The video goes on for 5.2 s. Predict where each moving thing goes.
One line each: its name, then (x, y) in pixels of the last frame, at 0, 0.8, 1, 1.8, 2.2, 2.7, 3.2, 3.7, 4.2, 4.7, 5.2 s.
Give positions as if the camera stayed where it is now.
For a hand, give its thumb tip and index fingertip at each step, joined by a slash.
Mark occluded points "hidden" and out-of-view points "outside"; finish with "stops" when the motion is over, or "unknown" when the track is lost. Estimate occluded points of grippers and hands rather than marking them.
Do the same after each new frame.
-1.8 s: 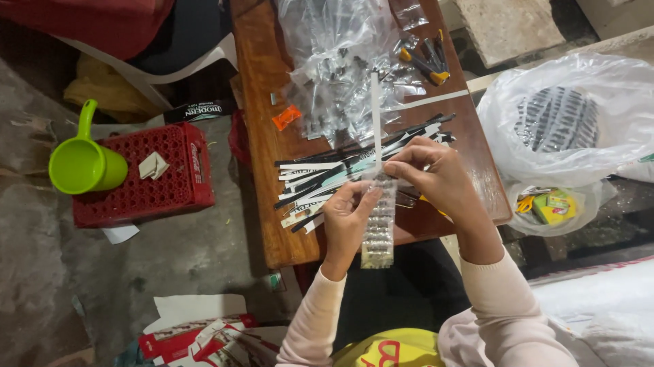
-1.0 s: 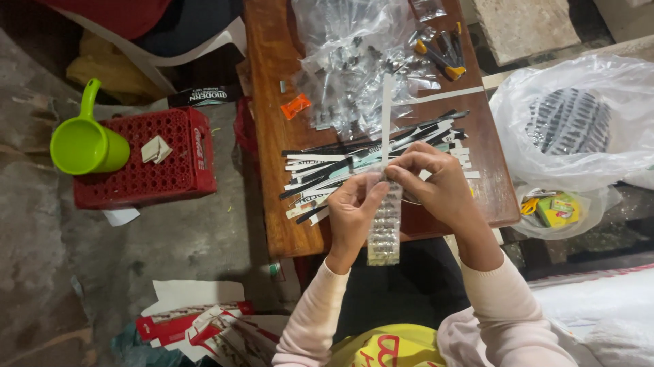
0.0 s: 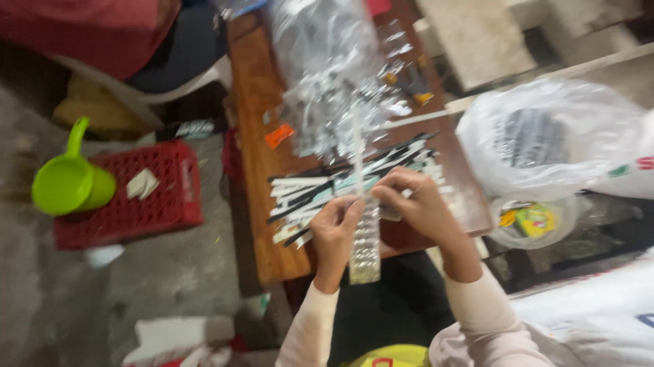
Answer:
white card strip with clear sachets: (365, 232) (363, 233) (356, 227) (361, 230) (360, 235) (361, 230) (365, 235) (366, 236) (366, 236) (365, 235) (350, 240)
small purple stapler: (391, 204) (392, 192) (392, 188) (390, 197) (391, 196) (382, 204) (376, 210) (376, 207) (375, 208) (361, 202) (321, 207)
small clear sachet: (368, 204) (360, 202) (354, 201) (364, 205) (364, 208) (361, 206) hidden hidden hidden hidden hidden
left hand: (361, 201)/(358, 200) (353, 205)/(352, 209) (355, 206)/(353, 208) (362, 210)/(359, 211) (362, 210)/(359, 208) (362, 206)/(360, 207) (365, 212)/(364, 212) (365, 211)/(365, 210) (369, 211)/(366, 208) (364, 227)/(357, 224) (348, 232)/(346, 231)
right hand: (373, 190)/(371, 192) (371, 209)/(366, 191) (388, 201)/(394, 174) (373, 223)/(374, 173) (375, 215)/(376, 174) (369, 225)/(369, 187) (364, 230)/(367, 199) (361, 228)/(375, 205) (360, 224)/(368, 205) (367, 219)/(367, 186) (300, 148)/(300, 141)

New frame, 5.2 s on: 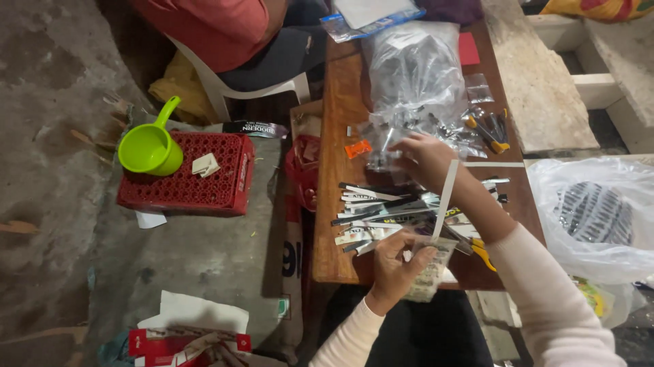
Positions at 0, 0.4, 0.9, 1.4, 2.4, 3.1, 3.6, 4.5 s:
white card strip with clear sachets: (434, 255) (429, 255) (430, 254) (433, 254) (440, 253) (454, 256) (447, 251) (441, 251)
small clear sachet: hidden hidden hidden hidden (478, 211) (471, 226) (456, 231) (448, 224)
left hand: (434, 247)/(431, 246) (430, 247)/(428, 245) (431, 245)/(430, 244) (434, 246)/(432, 244) (441, 242)/(434, 245) (458, 245)/(454, 239) (451, 237)/(448, 232) (451, 234)/(447, 232)
right hand: (393, 162)/(394, 155) (374, 128)/(365, 123) (359, 140)/(355, 125) (369, 137)/(372, 133) (481, 191)/(480, 197) (463, 224)/(457, 201) (465, 217)/(466, 216) (449, 218)/(449, 218)

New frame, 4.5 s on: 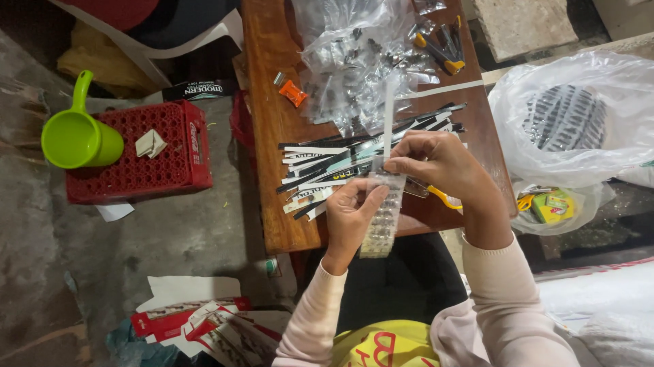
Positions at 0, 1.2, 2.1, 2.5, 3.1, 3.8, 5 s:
small purple stapler: (415, 190) (415, 190) (415, 190) (415, 190) (415, 190) (415, 190) (445, 150)
right hand: (387, 169)/(388, 168) (383, 173)/(389, 173) (381, 174)/(386, 174) (381, 170)/(385, 169) (399, 172)/(401, 177) (398, 171)/(402, 175) (441, 174)/(447, 134)

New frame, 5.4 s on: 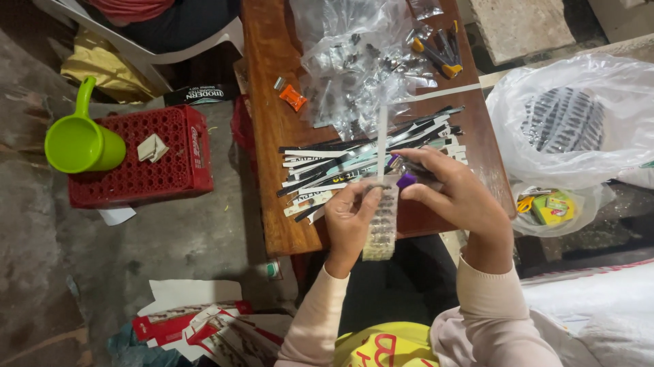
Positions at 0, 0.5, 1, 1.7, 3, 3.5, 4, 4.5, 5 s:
white card strip with clear sachets: (381, 210) (385, 215) (384, 218) (372, 209) (388, 215) (389, 216) (388, 221) (386, 217) (386, 215)
small purple stapler: (411, 175) (400, 188) (396, 189) (388, 177) (412, 198) stops
small clear sachet: hidden hidden hidden hidden (392, 183) (395, 190) (405, 188) (386, 182) (388, 181)
left hand: (384, 189)/(382, 186) (387, 192)/(387, 188) (384, 192)/(383, 188) (361, 192)/(358, 194) (379, 200)/(383, 193) (378, 200)/(383, 196) (387, 191)/(386, 190) (388, 192)/(387, 190) (383, 194)/(384, 192)
right hand: (397, 191)/(395, 151) (388, 208)/(388, 176) (380, 206)/(388, 184) (385, 195)/(383, 163) (396, 169)/(403, 164) (408, 192)/(397, 184) (416, 176)/(417, 172) (387, 170)/(390, 170) (390, 171)/(392, 174)

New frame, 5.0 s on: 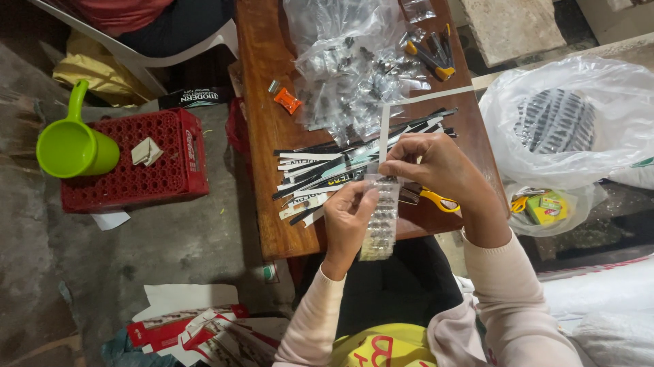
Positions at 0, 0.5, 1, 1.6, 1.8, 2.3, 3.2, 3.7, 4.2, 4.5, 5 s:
small purple stapler: (409, 194) (409, 194) (409, 194) (409, 194) (409, 194) (409, 194) (409, 194) (409, 194) (419, 175) (426, 162) (408, 171)
right hand: (384, 167)/(386, 169) (379, 175)/(384, 176) (378, 175)/(384, 176) (374, 177)/(380, 175) (387, 165)/(388, 165) (389, 180)/(391, 179) (385, 178)/(388, 179) (398, 181)/(396, 171) (393, 195)/(391, 179) (424, 179)/(436, 157) (389, 191)/(397, 150)

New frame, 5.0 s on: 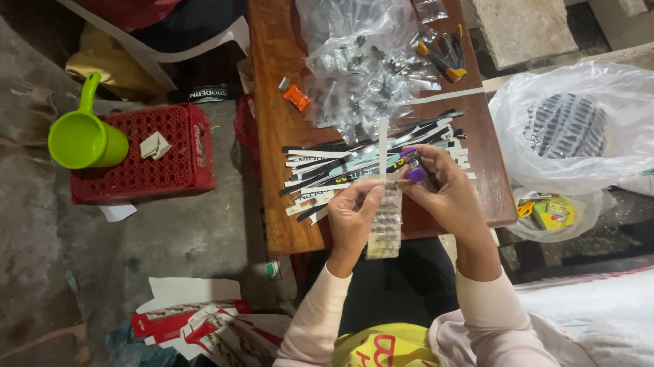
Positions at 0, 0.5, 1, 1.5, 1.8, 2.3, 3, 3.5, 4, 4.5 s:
white card strip with clear sachets: (385, 209) (386, 209) (389, 217) (390, 217) (389, 217) (398, 219) (377, 208) (386, 192) (378, 174) (361, 163)
small purple stapler: (417, 169) (412, 176) (404, 189) (403, 189) (401, 188) (414, 188) (397, 181) hidden hidden hidden
left hand: (385, 187)/(384, 182) (386, 186)/(385, 183) (390, 191)/(391, 186) (390, 192)/(389, 186) (388, 192)/(390, 186) (394, 194)/(395, 190) (365, 180)/(368, 181) (374, 159)/(376, 154) (348, 128)/(349, 114) (336, 106)/(345, 118)
right hand: (398, 189)/(406, 148) (396, 199)/(398, 158) (392, 210)/(397, 180) (385, 211)/(401, 186) (388, 209)/(393, 182) (392, 205)/(400, 182) (396, 200)/(393, 169) (400, 215)/(397, 182) (384, 236)/(388, 194) (393, 245)/(396, 207)

